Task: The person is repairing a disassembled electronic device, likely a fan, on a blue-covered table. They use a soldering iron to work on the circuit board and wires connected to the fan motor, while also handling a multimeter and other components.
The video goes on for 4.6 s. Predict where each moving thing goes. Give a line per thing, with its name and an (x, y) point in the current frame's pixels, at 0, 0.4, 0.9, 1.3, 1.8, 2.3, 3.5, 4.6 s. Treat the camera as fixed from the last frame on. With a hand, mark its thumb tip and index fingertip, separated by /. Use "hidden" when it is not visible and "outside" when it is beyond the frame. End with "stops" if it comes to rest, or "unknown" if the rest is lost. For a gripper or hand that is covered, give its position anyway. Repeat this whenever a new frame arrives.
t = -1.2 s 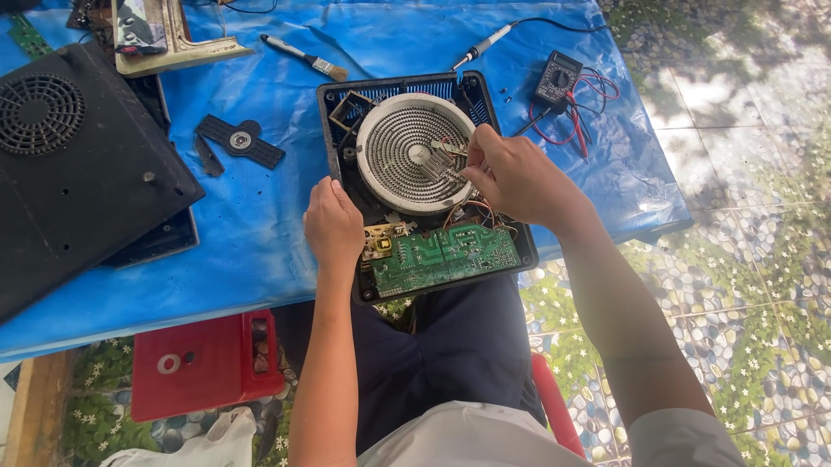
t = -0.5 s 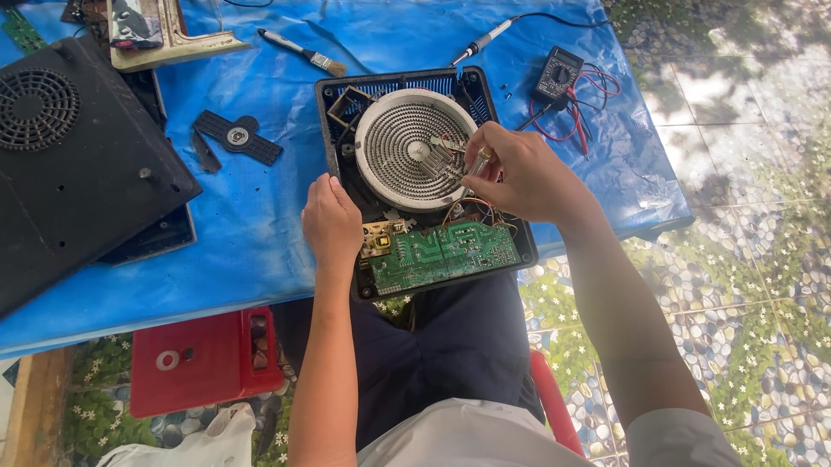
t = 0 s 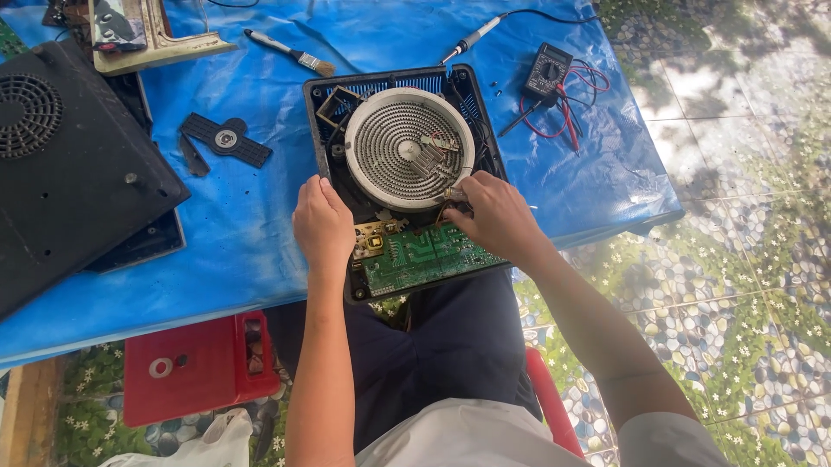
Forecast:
small metal screwdriver: (454, 196) (457, 199) (510, 87) (494, 83) (458, 106) (453, 109) (468, 104) (474, 105)
left hand: (322, 182)/(322, 179) (322, 181)/(322, 179) (323, 181)/(324, 182) (323, 181)/(322, 177) (322, 180)/(320, 175) (322, 180)/(320, 175) (329, 186)/(330, 176) (378, 157)/(377, 185)
right hand: (451, 212)/(460, 198) (452, 211)/(457, 202) (509, 101)/(512, 104) (481, 95)/(493, 93) (451, 118)/(462, 123) (455, 116)/(467, 120) (460, 107)/(470, 125) (461, 108)/(483, 132)

